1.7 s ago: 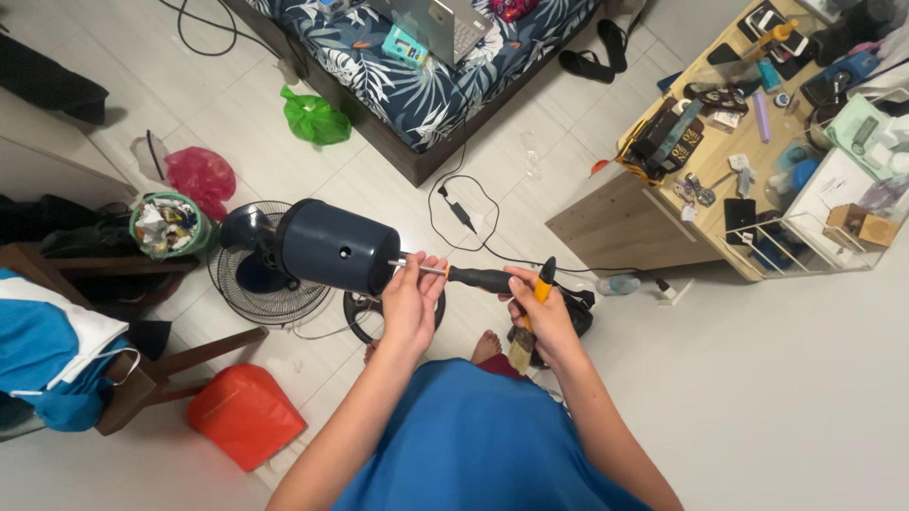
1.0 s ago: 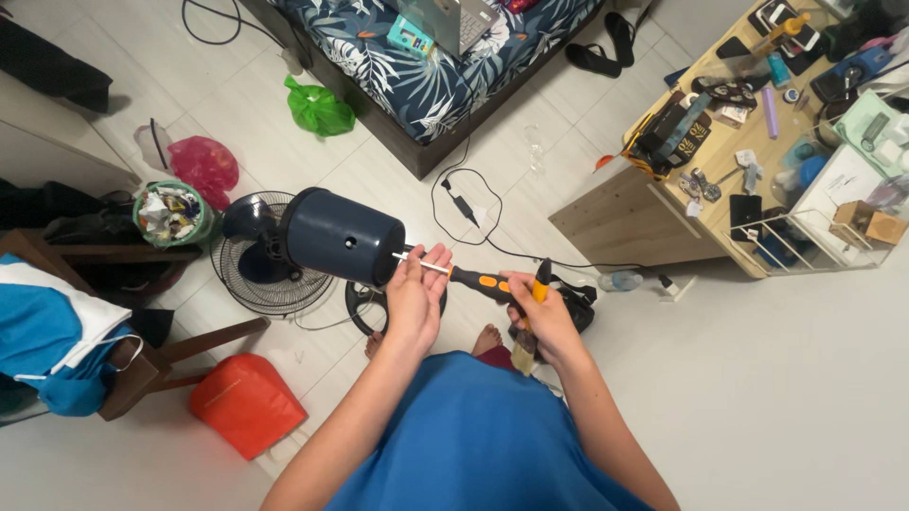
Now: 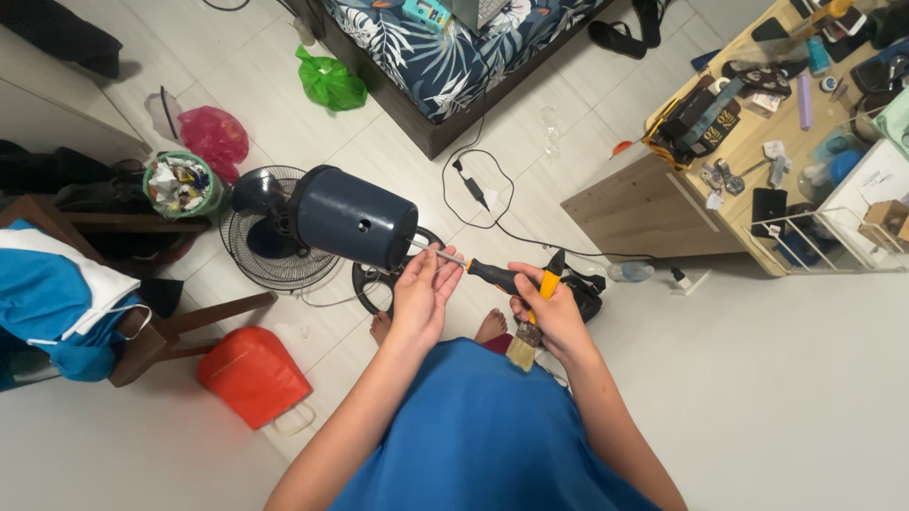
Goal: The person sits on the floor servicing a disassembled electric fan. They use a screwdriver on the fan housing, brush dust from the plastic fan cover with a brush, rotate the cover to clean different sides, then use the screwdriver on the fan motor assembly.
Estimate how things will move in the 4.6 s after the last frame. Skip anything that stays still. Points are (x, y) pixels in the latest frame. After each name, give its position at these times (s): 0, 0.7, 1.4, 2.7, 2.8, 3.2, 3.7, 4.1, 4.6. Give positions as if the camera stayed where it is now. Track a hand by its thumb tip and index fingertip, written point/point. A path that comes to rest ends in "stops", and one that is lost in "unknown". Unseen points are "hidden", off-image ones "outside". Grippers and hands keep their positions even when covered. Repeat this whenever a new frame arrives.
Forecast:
dark blue plastic fan motor cover: (357, 217) (357, 217) (356, 216) (365, 223) (364, 221) (377, 224) (451, 237) (530, 281) (595, 322)
black and orange screwdriver: (480, 270) (477, 268) (475, 265) (492, 254) (490, 256) (504, 268) (553, 293) hidden hidden
paintbrush with yellow and black handle: (538, 308) (533, 307) (543, 292) (562, 281) (560, 284) (565, 298) (595, 328) (618, 318) hidden
left hand: (427, 254)/(439, 246) (424, 253)/(436, 244) (358, 234)/(383, 231) (372, 243)/(398, 237) (373, 244)/(396, 237) (392, 250)/(404, 243) (475, 271)/(466, 254) (547, 349)/(529, 294) (564, 370)/(506, 259)
right hand: (517, 277)/(507, 268) (513, 277)/(502, 267) (510, 263)/(487, 267) (523, 279)/(523, 249) (524, 283)/(522, 254) (534, 293)/(534, 261) (581, 315)/(580, 284) (596, 310)/(587, 278) (571, 308)/(557, 283)

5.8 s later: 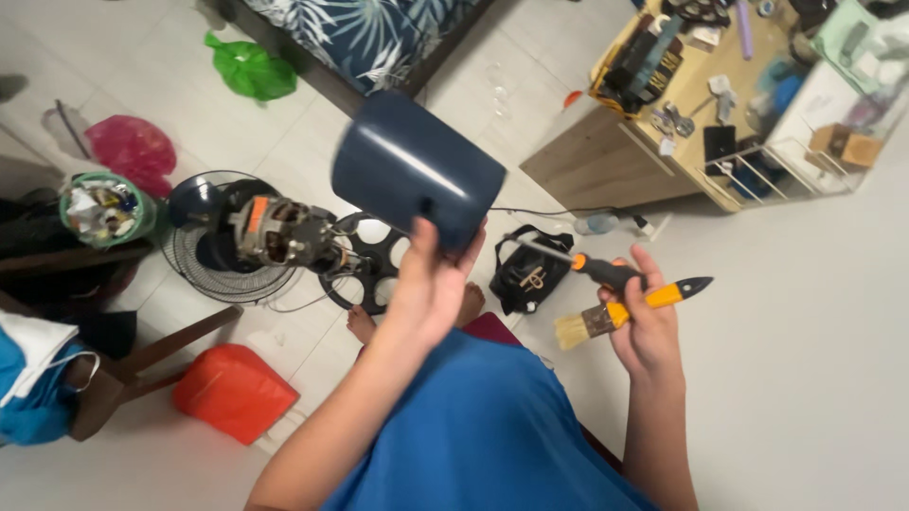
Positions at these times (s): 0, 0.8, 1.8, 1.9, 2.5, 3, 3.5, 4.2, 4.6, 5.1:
dark blue plastic fan motor cover: (419, 170) (434, 191) (427, 105) (390, 81) (507, 253) (462, 242) (457, 251) stops
black and orange screwdriver: (588, 265) (664, 205) (592, 210) (609, 189) (711, 222) (549, 253) (518, 264) (514, 262) (517, 266) (540, 257)
paintbrush with yellow and black handle: (635, 305) (644, 252) (675, 243) (676, 234) (783, 258) (711, 301) (655, 323) (645, 306) (652, 311) (715, 304)
left hand: (417, 223)/(450, 198) (424, 218)/(456, 213) (392, 156)/(462, 130) (427, 158)/(428, 133) (439, 272)/(388, 216) (446, 311)/(357, 219) (444, 325)/(350, 230) (443, 323)/(354, 231) (443, 323)/(353, 234) (451, 321)/(349, 239)
right hand: (634, 281)/(634, 252) (680, 216)/(653, 213) (648, 223)/(615, 205) (664, 214)/(632, 190) (764, 234)/(738, 191) (616, 296)/(607, 244) (588, 308)/(570, 258) (581, 301)/(564, 248) (581, 305)/(568, 254) (622, 293)/(603, 241)

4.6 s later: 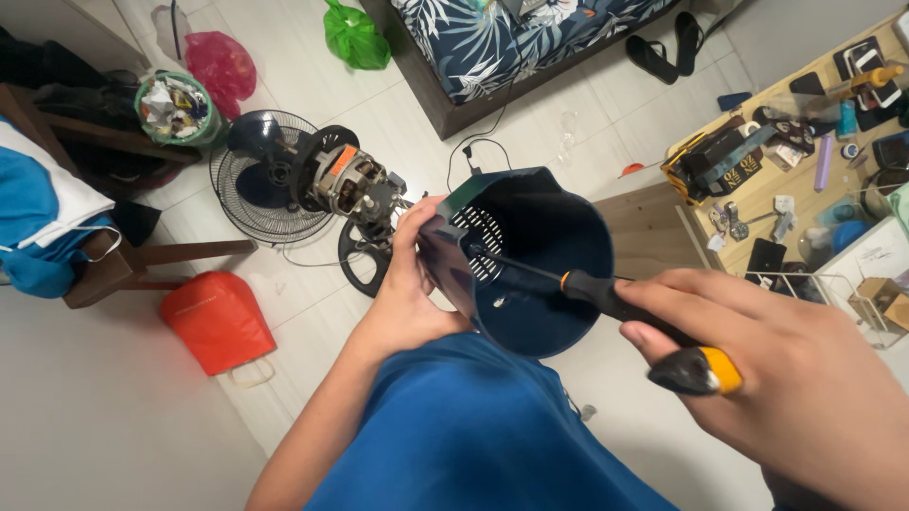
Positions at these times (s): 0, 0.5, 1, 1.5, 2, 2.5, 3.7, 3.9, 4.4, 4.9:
dark blue plastic fan motor cover: (520, 261) (516, 262) (493, 212) (503, 76) (523, 31) (504, 24) (487, 7) (472, 3) (556, 258) (536, 285)
black and orange screwdriver: (582, 285) (607, 286) (667, 250) (586, 268) (562, 288) (567, 287) (563, 285) (553, 288) (694, 268) (658, 263)
paintbrush with yellow and black handle: (704, 370) (771, 385) (636, 333) (603, 312) (592, 332) (601, 332) (600, 330) (590, 334) (681, 338) (657, 331)
left hand: (473, 319)/(431, 205) (480, 321)/(425, 208) (498, 288)/(465, 203) (476, 161)/(526, 144) (480, 125)/(559, 113) (465, 120)/(538, 112) (454, 114)/(526, 98) (443, 126)/(514, 102) (517, 308)/(491, 189) (453, 206)/(506, 210)
right hand: (633, 342)/(636, 291) (677, 345)/(674, 291) (676, 292)/(635, 258) (569, 300)/(575, 250) (556, 327)/(555, 262) (566, 328)/(553, 259) (561, 327)/(543, 259) (558, 339)/(541, 285) (664, 313)/(662, 264) (602, 297)/(614, 284)

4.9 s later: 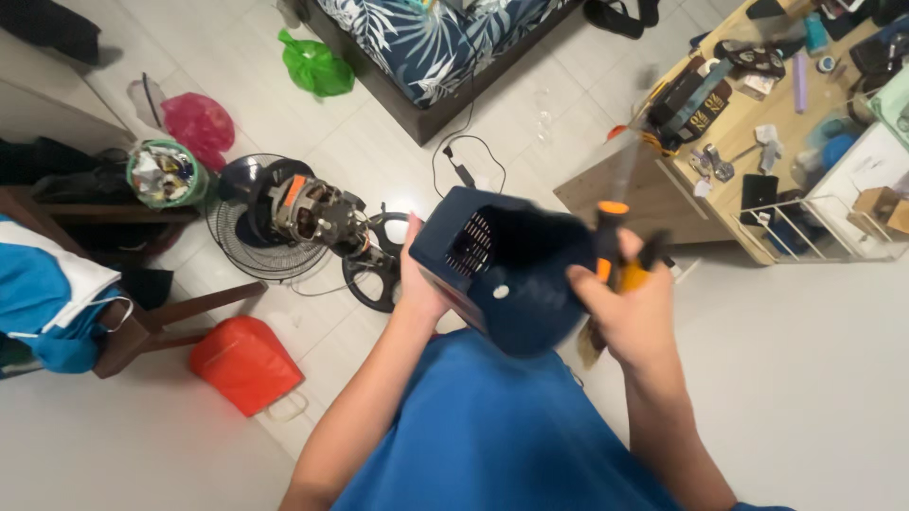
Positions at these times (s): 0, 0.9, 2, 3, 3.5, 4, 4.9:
dark blue plastic fan motor cover: (504, 270) (646, 235) (712, 152) (763, 131) (753, 132) (804, 208) (692, 235)
black and orange screwdriver: (609, 224) (700, 264) (793, 174) (808, 163) (788, 161) (862, 261) (728, 290)
paintbrush with yellow and black handle: (622, 291) (681, 306) (753, 227) (756, 184) (738, 185) (815, 271) (711, 291)
small metal screw: hidden (484, 245) hidden hidden (714, 28) hidden hidden
left hand: (415, 211)/(467, 203) (491, 237)/(508, 210) (596, 120)/(600, 137) (616, 78)/(608, 77) (732, 40)/(710, 26) (771, 100)/(782, 81) (720, 139)/(718, 144)
right hand: (563, 269)/(573, 254) (668, 266)/(682, 270) (742, 182)/(751, 189) (770, 154)/(777, 160) (757, 151)/(764, 159) (820, 239)/(823, 247) (709, 260)/(714, 275)

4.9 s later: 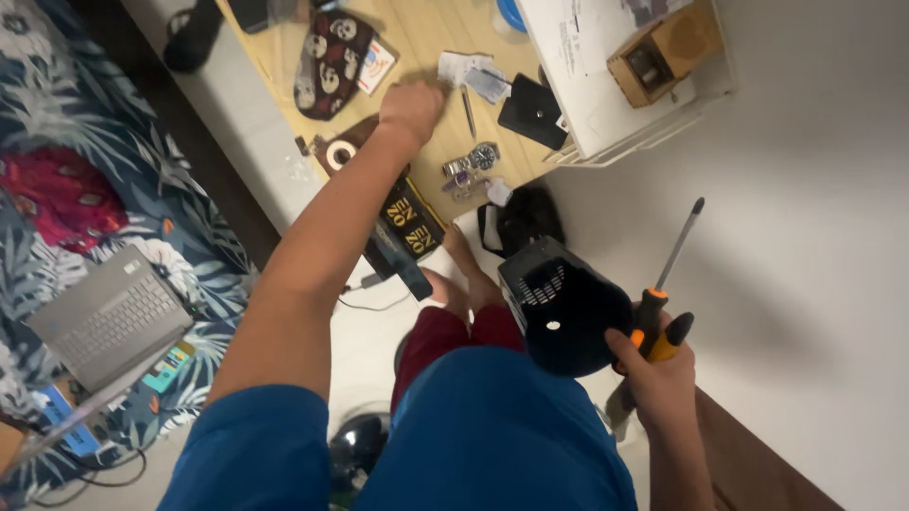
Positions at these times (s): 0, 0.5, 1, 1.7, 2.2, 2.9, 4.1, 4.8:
dark blue plastic fan motor cover: (565, 308) (543, 286) (436, 366) (380, 475) outside outside outside outside
black and orange screwdriver: (650, 308) (619, 266) (516, 272) (417, 109) (424, 141) (424, 141) hidden hidden
paintbrush with yellow and black handle: (649, 369) (625, 333) (558, 318) (451, 140) (405, 200) outside outside outside
left hand: (431, 107)/(435, 103) (472, 251)/(472, 192) (387, 389)/(373, 359) outside outside outside outside outside
right hand: (609, 333)/(624, 312) (579, 301)/(594, 292) (514, 295)/(502, 276) (374, 121)/(389, 131) (343, 216)/(349, 208) outside outside outside

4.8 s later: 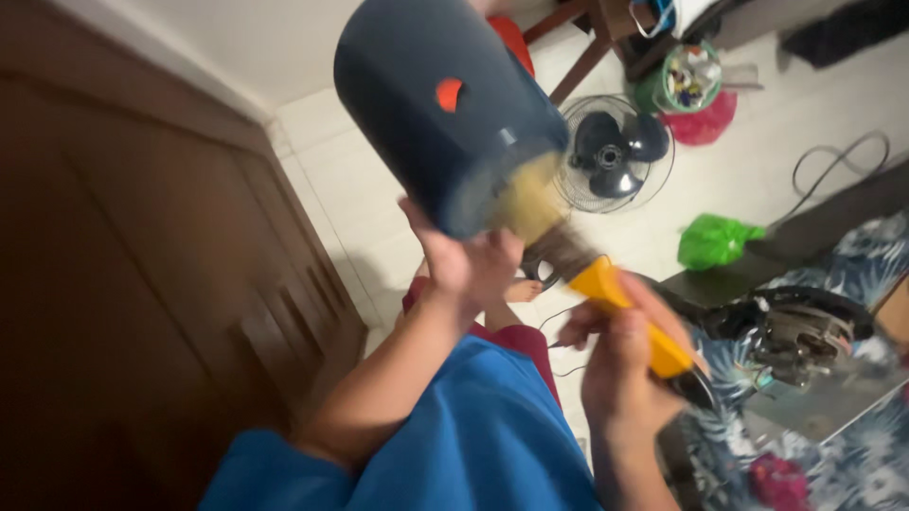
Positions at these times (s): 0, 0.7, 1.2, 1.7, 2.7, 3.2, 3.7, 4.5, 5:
dark blue plastic fan motor cover: (449, 111) (400, 94) (395, 83) (409, 78) (401, 70) (412, 65) (426, 63) (403, 66) (392, 74)
paintbrush with yellow and black handle: (604, 284) (564, 253) (506, 224) (560, 233) (599, 235) (610, 207) (577, 223) (587, 167) (579, 154)
left hand: (403, 188)/(488, 153) (372, 176)/(463, 124) (357, 146)/(436, 98) (375, 168)/(459, 124) (364, 165)/(432, 107) (376, 160)/(441, 98) (392, 150)/(463, 113) (372, 149)/(431, 103) (366, 156)/(415, 108)
right hand: (644, 323)/(631, 282) (597, 271)/(593, 230) (508, 236)/(503, 205) (571, 245)/(571, 217) (606, 227)/(599, 203) (602, 228)/(598, 203) (599, 212)/(596, 187) (596, 181)/(593, 159) (591, 166)/(589, 149)

